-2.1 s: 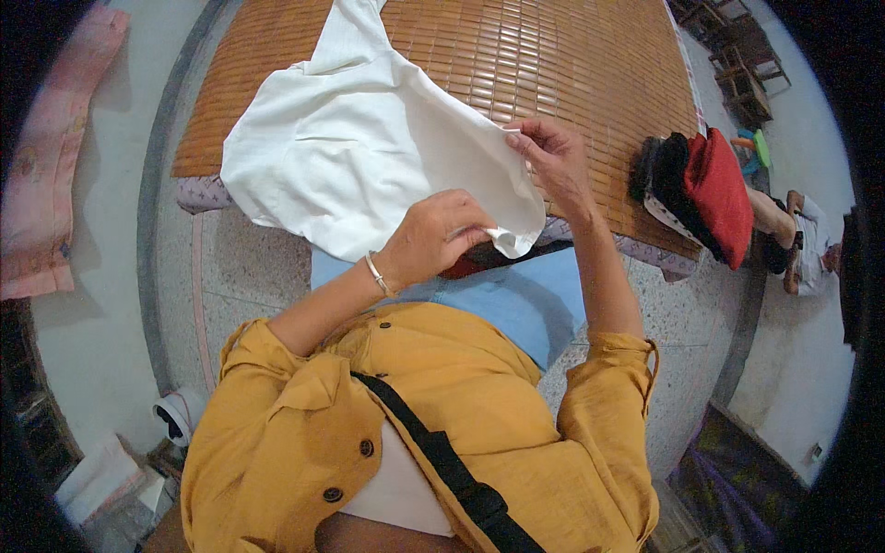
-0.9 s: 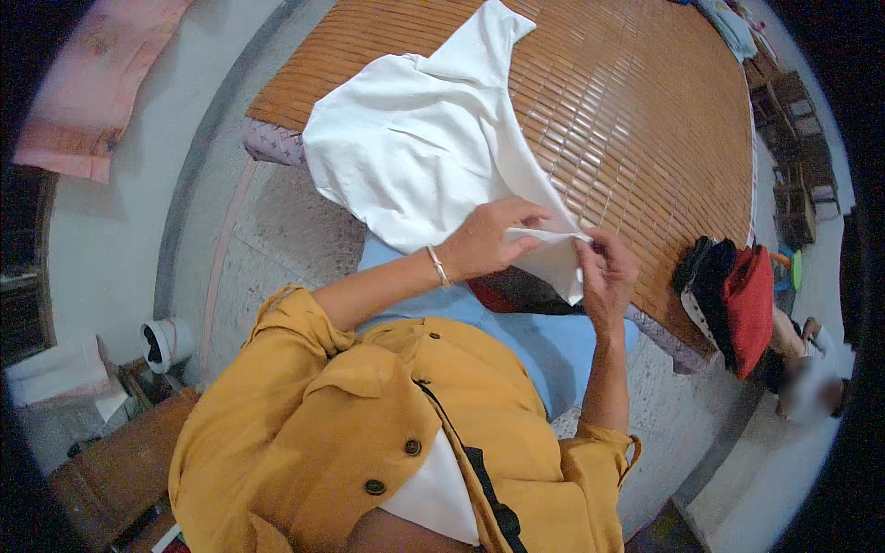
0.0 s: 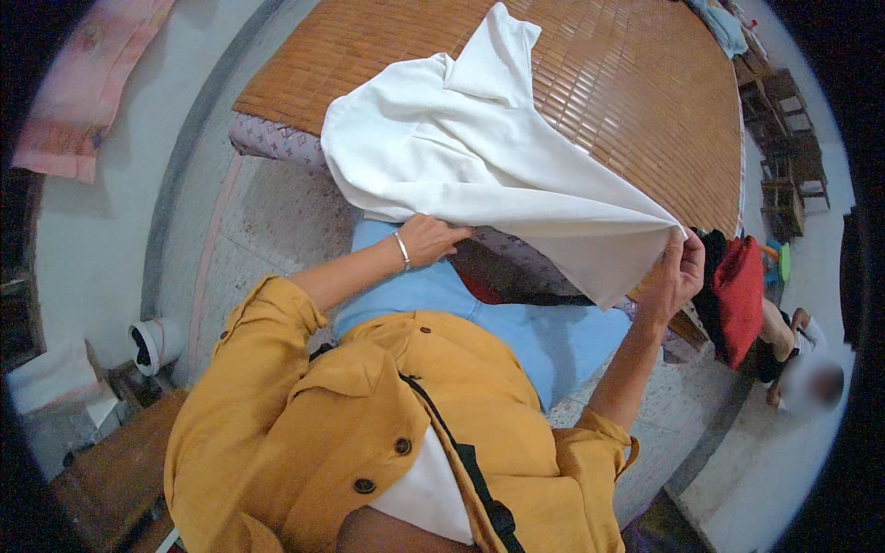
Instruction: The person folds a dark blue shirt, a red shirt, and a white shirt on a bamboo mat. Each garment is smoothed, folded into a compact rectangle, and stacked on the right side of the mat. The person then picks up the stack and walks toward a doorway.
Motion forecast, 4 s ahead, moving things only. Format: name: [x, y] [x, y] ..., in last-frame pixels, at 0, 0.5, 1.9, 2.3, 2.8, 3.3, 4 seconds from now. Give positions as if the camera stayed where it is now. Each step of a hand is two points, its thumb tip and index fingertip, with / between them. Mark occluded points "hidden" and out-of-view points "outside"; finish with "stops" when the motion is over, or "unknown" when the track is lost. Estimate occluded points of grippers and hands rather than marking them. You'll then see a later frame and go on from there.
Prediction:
white long-sleeved shirt: [484, 166] [497, 163] [528, 230] [533, 241] [558, 173] outside [492, 153]
left hand: [454, 252]/[467, 232] [392, 203]/[387, 202] [554, 111]/[566, 114] [527, 116]/[544, 116] [378, 18]/outside unknown
right hand: [677, 234]/[677, 232] [669, 254]/[670, 251] [634, 385]/[636, 382] [652, 398]/[654, 391] [737, 360]/[737, 353] [740, 123]/[742, 115] [622, 258]/[621, 256]

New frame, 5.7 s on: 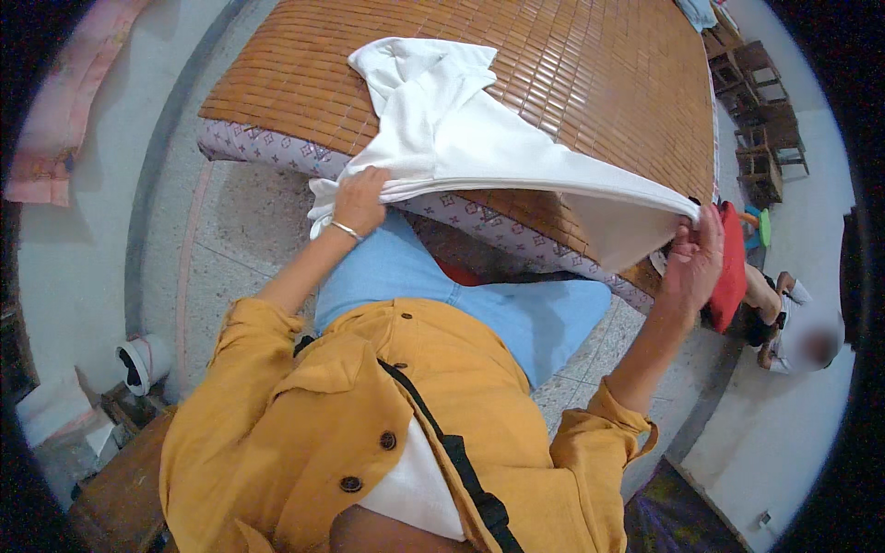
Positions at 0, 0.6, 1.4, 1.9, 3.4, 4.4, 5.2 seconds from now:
white long-sleeved shirt: [473, 145] [426, 125] outside [483, 105] [457, 145] [460, 144] [463, 150]
left hand: [380, 199]/[384, 180] [184, 60]/[203, 32] [271, 72]/[290, 44] [365, 200]/[390, 176] [357, 102]/[341, 100] [401, 53]/[394, 32] [353, 63]/[340, 75]
right hand: [710, 214]/[707, 205] [822, 204]/[821, 179] [665, 100]/[661, 96] [603, 208]/[604, 207] [516, 160]/[536, 139] [518, 160]/[534, 139] unknown

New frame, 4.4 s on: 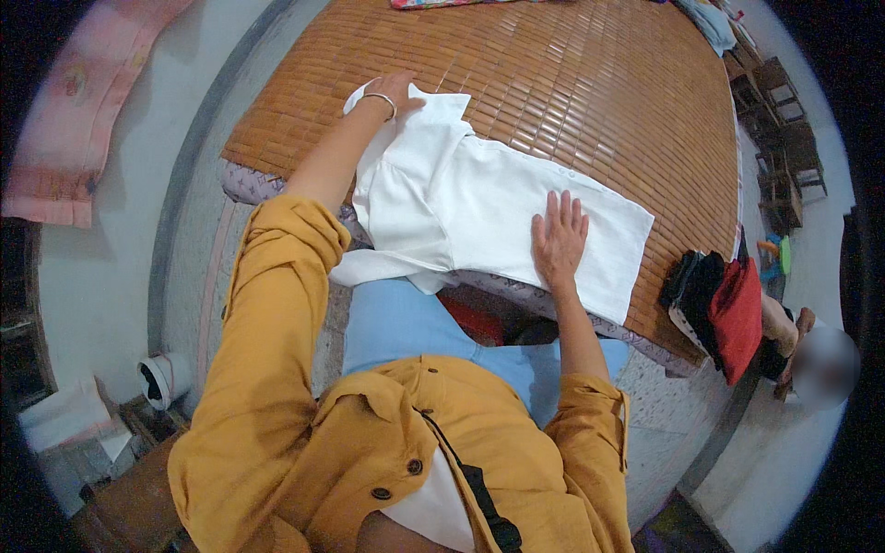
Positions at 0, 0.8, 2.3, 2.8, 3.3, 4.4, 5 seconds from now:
white long-sleeved shirt: [481, 200] [484, 202] [478, 201] [476, 204] [477, 203] [478, 219] [492, 204]
left hand: [421, 101]/[412, 77] [372, 112]/[359, 123] [359, 179]/[353, 176] [389, 210]/[393, 178] [342, 253]/[334, 246] [401, 170]/[419, 201] [415, 176]/[409, 171]

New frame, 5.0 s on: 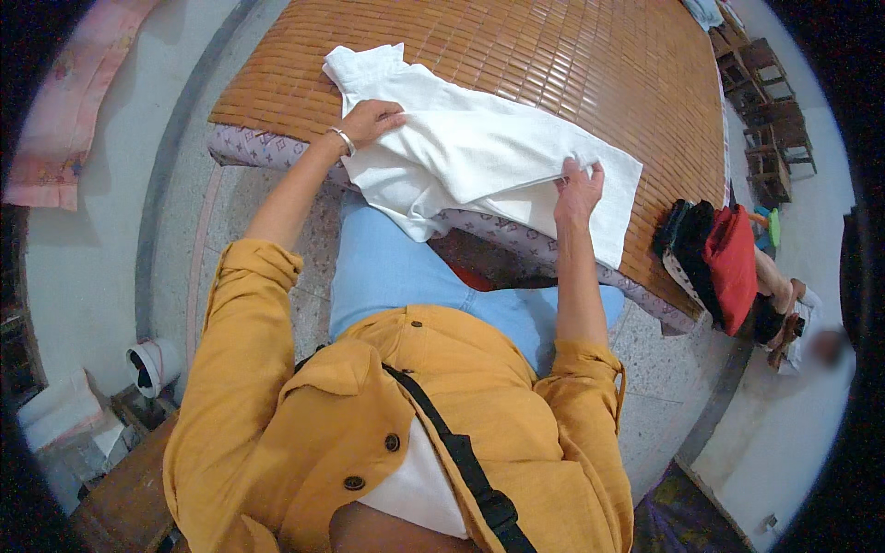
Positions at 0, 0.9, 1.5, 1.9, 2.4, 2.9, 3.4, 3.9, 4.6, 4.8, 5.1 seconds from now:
white long-sleeved shirt: [481, 149] [476, 157] [470, 155] [473, 154] [482, 152] [488, 146] [491, 155] [477, 144] [481, 141] [493, 147] [511, 155]
left hand: [403, 123]/[398, 121] [432, 192]/[433, 179] [374, 201]/[362, 204] [375, 155]/[374, 167] [427, 146]/[429, 133] [409, 129]/[416, 125] [448, 189]/[452, 161] [383, 158]/[354, 139] [355, 122]/[350, 117] [358, 113]/[367, 109] [412, 82]/[415, 64]
right hand: [567, 162]/[586, 158] [546, 194]/[546, 190] [430, 252]/[434, 244] [474, 236]/[479, 229] [549, 177]/[556, 169] [551, 122]/[554, 116] [567, 156]/[579, 145] [500, 158]/[526, 128] [439, 157]/[462, 124] [435, 138]/[455, 118] [479, 127]/[462, 120]

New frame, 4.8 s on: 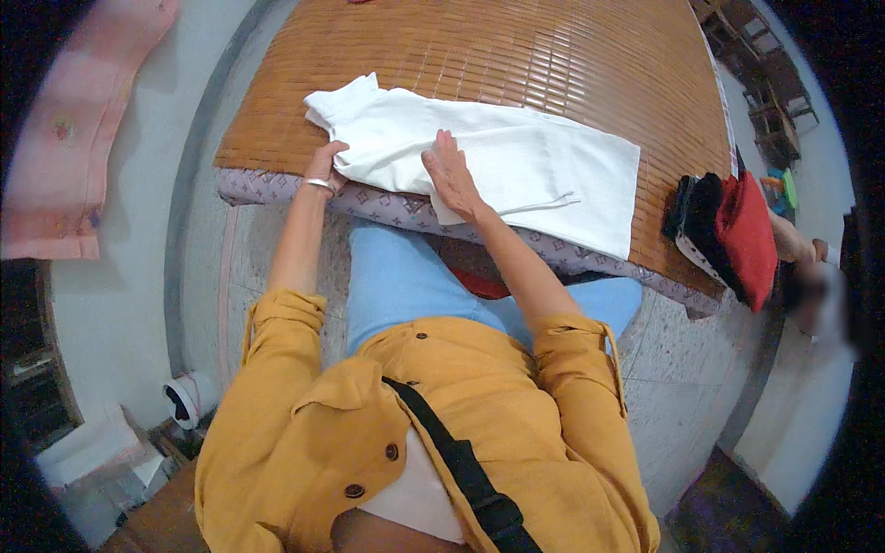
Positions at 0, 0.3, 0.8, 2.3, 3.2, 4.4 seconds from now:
white long-sleeved shirt: [484, 155] [499, 160] [543, 168] [504, 148] [511, 159] [525, 160]
left hand: [349, 143]/[358, 137] [387, 108]/[389, 88] [481, 159]/[470, 126] [489, 225]/[482, 196] [495, 210]/[501, 195] [442, 163]/[432, 152]
right hand: [423, 157]/[442, 132] [464, 138]/[450, 133] [499, 162]/[472, 150] [533, 174]/[508, 155] [543, 156]/[564, 137] [546, 230]/[518, 201]

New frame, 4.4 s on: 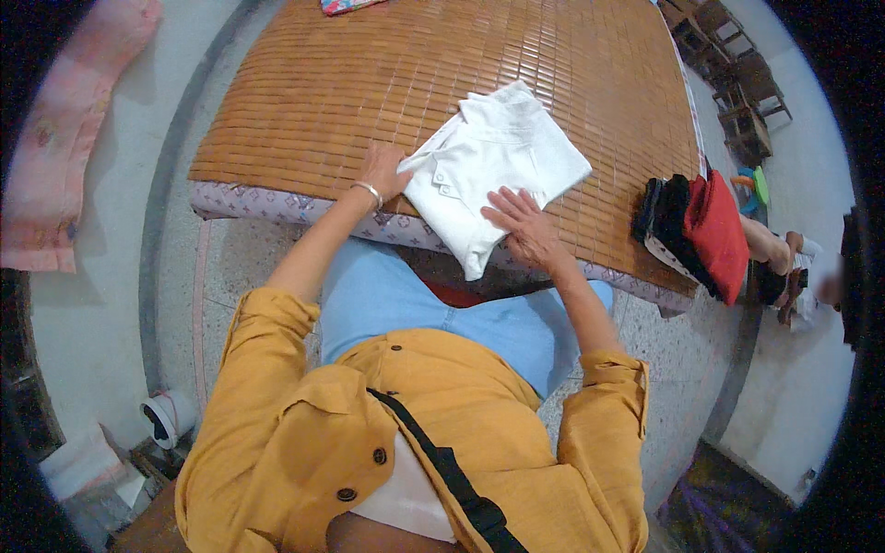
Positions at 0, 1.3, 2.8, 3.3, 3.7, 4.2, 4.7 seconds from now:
white long-sleeved shirt: [492, 169] [477, 162] [463, 176] [466, 178] [443, 197] [450, 210] [532, 197]
left hand: [410, 174]/[401, 163] [407, 182]/[438, 161] [418, 207]/[405, 194] [431, 196]/[436, 205] [414, 234]/[419, 235] [392, 219]/[396, 214] [491, 195]/[483, 162]
right hand: [515, 236]/[486, 209] [521, 191]/[512, 182] [488, 213]/[502, 178] [471, 236]/[464, 240] [498, 210]/[486, 207] [503, 232]/[496, 224] [582, 212]/[580, 196]

